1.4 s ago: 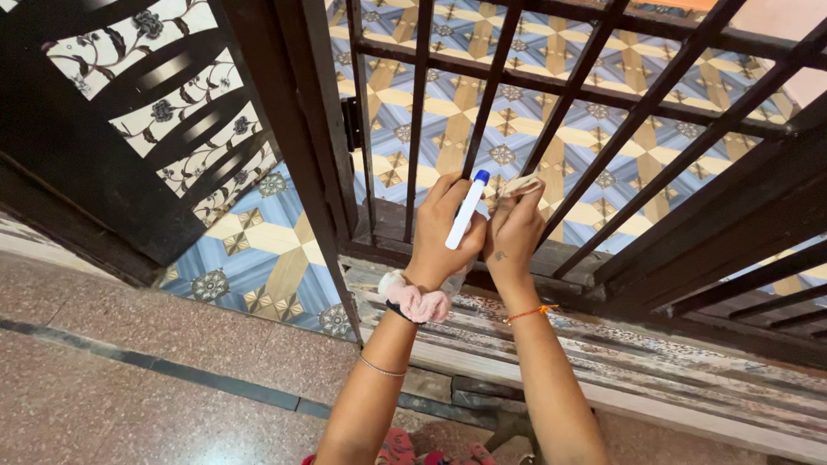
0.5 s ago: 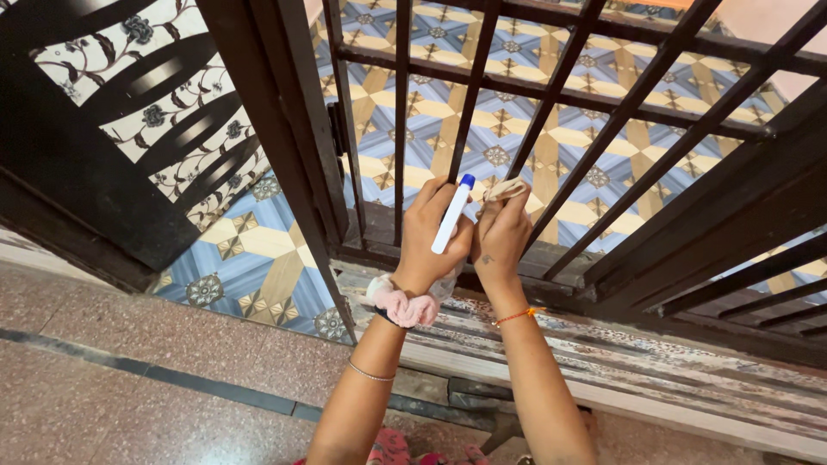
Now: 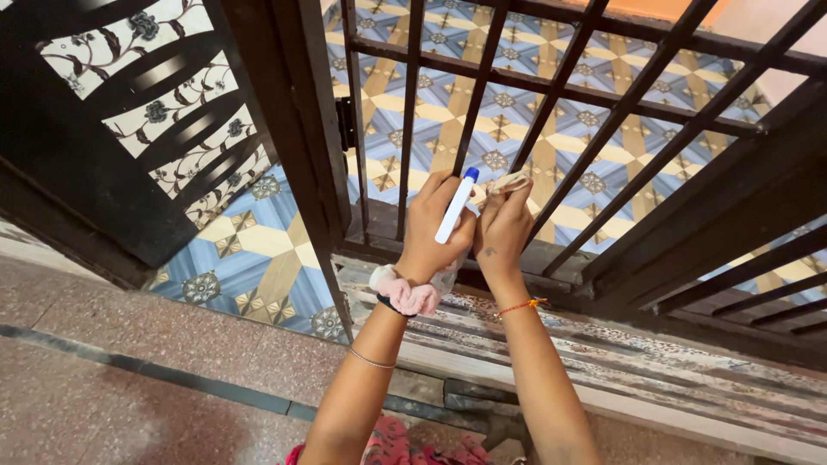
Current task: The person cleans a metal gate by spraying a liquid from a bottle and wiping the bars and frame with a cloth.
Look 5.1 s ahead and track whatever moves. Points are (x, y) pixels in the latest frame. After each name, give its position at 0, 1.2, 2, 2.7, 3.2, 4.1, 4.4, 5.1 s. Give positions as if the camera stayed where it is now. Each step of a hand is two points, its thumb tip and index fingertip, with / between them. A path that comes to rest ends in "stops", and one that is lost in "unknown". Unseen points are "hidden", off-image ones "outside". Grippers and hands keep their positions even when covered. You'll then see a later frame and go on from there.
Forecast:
small beige cloth: (504, 185) (502, 191) (486, 214) (488, 208) (498, 204) (499, 189) (489, 201) (490, 219)
right hand: (497, 188)/(504, 186) (506, 192)/(500, 187) (484, 215)/(478, 212) (488, 209)/(481, 212) (498, 204)/(490, 213) (508, 189)/(492, 192) (493, 205)/(490, 197) (487, 222)/(484, 217)

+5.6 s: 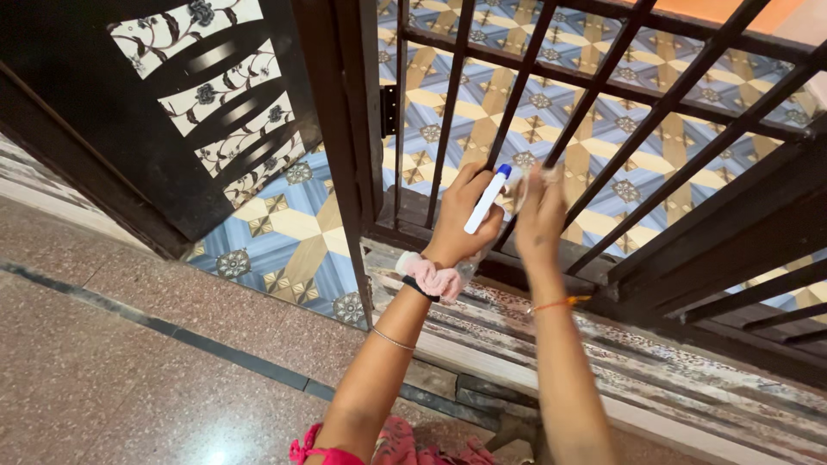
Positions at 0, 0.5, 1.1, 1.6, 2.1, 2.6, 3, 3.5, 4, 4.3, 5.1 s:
small beige cloth: (527, 183) (543, 167) (533, 174) (515, 200) (510, 229) (515, 203) (534, 166) (535, 251) (567, 204) (593, 181) (591, 293)
right hand: (534, 172)/(527, 179) (553, 164)/(535, 166) (557, 173)/(531, 171) (528, 195)/(513, 196) (503, 225)/(495, 227) (515, 204)/(504, 206) (569, 158)/(540, 158) (541, 254)/(535, 233) (575, 198)/(574, 188) (619, 175)/(602, 168) (593, 300)/(617, 298)

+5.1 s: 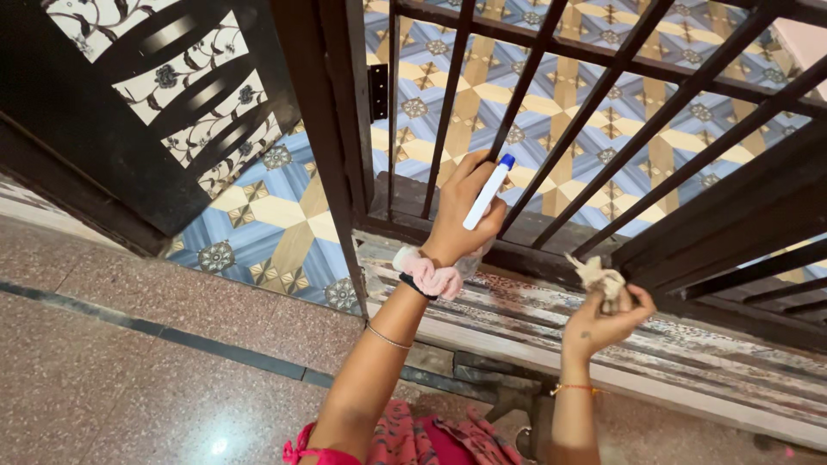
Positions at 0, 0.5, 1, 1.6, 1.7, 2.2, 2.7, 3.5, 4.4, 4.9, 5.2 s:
clear spray bottle with white and blue nozzle: (481, 207) (477, 210) (468, 210) (466, 211) (466, 211) (467, 211) (469, 213) (461, 225) (382, 279) (371, 290) (365, 291)
small beige cloth: (600, 279) (497, 246) (536, 262) (573, 276) (568, 272) (568, 269) (564, 264) (520, 256) (579, 273) (486, 240) (436, 222)
left hand: (494, 197)/(503, 177) (491, 201)/(500, 178) (482, 199)/(495, 180) (481, 199)/(493, 180) (482, 198)/(494, 180) (483, 198)/(495, 179) (486, 197)/(496, 179) (476, 221)/(483, 199) (397, 266)/(389, 268) (389, 276)/(379, 265) (387, 273)/(379, 264)
right hand: (602, 286)/(628, 284) (482, 258)/(483, 245) (540, 269)/(544, 272) (560, 292)/(566, 272) (556, 285)/(561, 264) (568, 280)/(568, 261) (553, 271)/(569, 259) (517, 260)/(517, 256) (571, 291)/(571, 266) (433, 239)/(426, 222) (448, 231)/(442, 219)

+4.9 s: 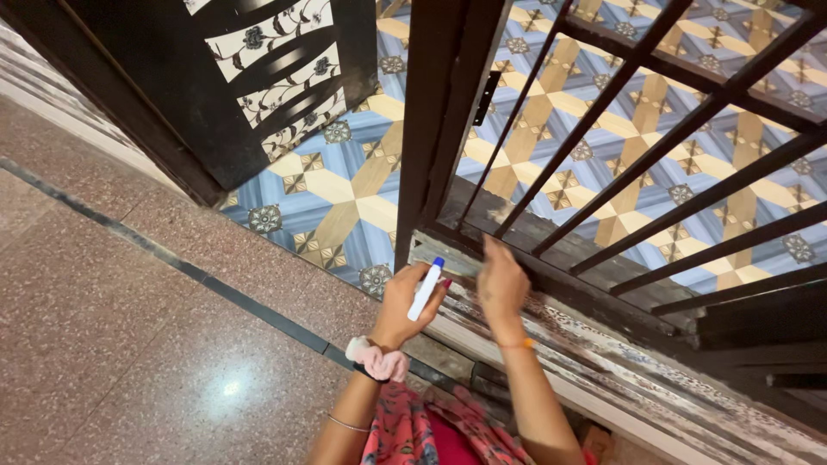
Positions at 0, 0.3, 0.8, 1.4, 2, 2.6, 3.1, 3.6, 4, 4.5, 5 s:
clear spray bottle with white and blue nozzle: (423, 296) (419, 296) (421, 299) (406, 302) (417, 311) (422, 293) (457, 251) (481, 248) (509, 208) (573, 114) (565, 125)
small beige cloth: (546, 267) (496, 237) (474, 230) (472, 203) (466, 199) (578, 280) (564, 264) (573, 269) (554, 251) (569, 245) (577, 241)
left hand: (444, 286)/(435, 272) (444, 284)/(437, 272) (441, 285)/(432, 272) (425, 286)/(417, 278) (436, 298)/(428, 281) (433, 284)/(432, 263) (482, 233)/(471, 213) (500, 210)/(494, 193) (519, 156)/(511, 138) outside (649, 31)/(596, 27)
right hand: (492, 255)/(487, 235) (507, 249)/(503, 235) (475, 233)/(481, 219) (460, 248)/(464, 207) (448, 243)/(455, 204) (543, 304)/(593, 277) (538, 282)/(568, 260) (545, 283)/(574, 261) (523, 279)/(548, 259) (522, 280)/(571, 248) (540, 280)/(574, 268)

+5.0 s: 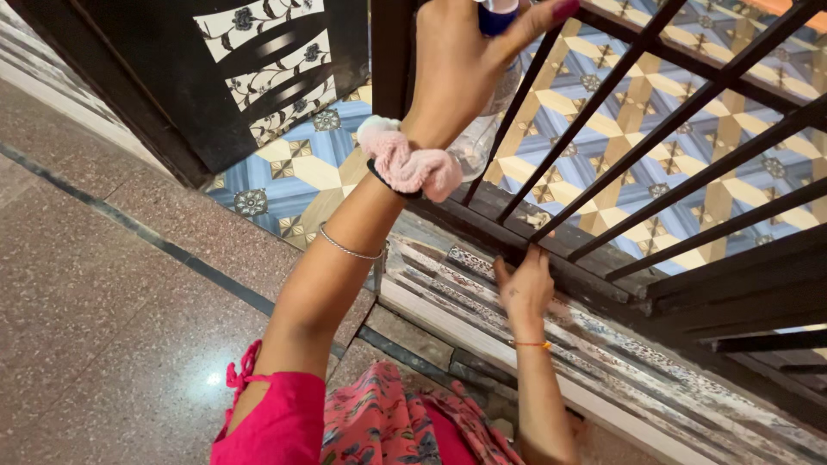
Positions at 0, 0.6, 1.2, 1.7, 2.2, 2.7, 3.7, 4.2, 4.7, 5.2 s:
clear spray bottle with white and blue nozzle: (495, 93) (488, 92) (454, 92) (454, 92) (454, 92) (473, 94) (473, 260) (442, 263) (550, 315) (514, 286)
small beige cloth: (538, 225) (531, 228) (536, 218) (541, 242) (599, 301) (527, 245) (573, 278) (598, 296) (587, 288) (587, 292)
left hand: (555, 9)/(517, 7) (535, 40)/outside (388, 304)/(403, 274) (400, 293)/(394, 249) (405, 302)/(367, 231) (508, 25)/(470, 8) (477, 274)/(483, 237) (456, 265)/(445, 256) (570, 325)/(566, 304) (537, 283)/(530, 273)
right hand: (503, 261)/(535, 250) (482, 263)/(529, 249) (474, 256)/(523, 240) (472, 261)/(521, 250) (572, 297)/(602, 288) (501, 271)/(527, 242) (505, 268)/(528, 252) (573, 310)/(609, 288) (573, 325)/(600, 277) (567, 305)/(594, 277)

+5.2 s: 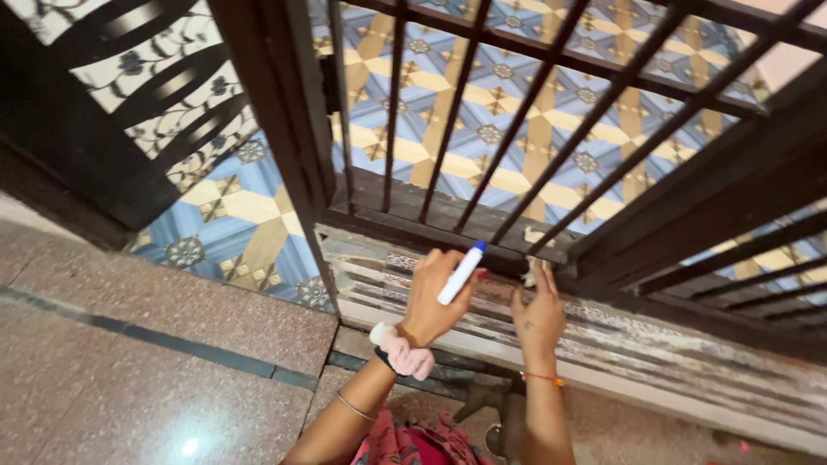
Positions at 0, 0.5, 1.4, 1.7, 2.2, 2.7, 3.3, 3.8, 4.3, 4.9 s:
clear spray bottle with white and blue nozzle: (455, 283) (346, 267) (393, 258) (364, 246) (411, 239) (417, 192) (407, 198) (406, 193) (411, 185) (418, 183)
small beige cloth: (532, 269) (533, 271) (531, 273) (533, 277) (516, 253) (559, 273) hidden hidden hidden (556, 245)
left hand: (478, 274)/(470, 266) (375, 243)/(365, 241) (423, 247)/(412, 248) (387, 236)/(372, 241) (431, 229)/(430, 210) (444, 193)/(446, 181) (432, 207)/(439, 195) (421, 198)/(436, 189) (426, 193)/(433, 181) (430, 189)/(433, 178)
right hand: (517, 286)/(536, 252) (520, 284)/(541, 258) (516, 287)/(536, 259) (519, 281)/(537, 260) (497, 276)/(517, 251) (540, 291)/(560, 267) (373, 268)/(370, 248) (391, 258)/(397, 257) (501, 279)/(525, 259) (520, 281)/(554, 258)

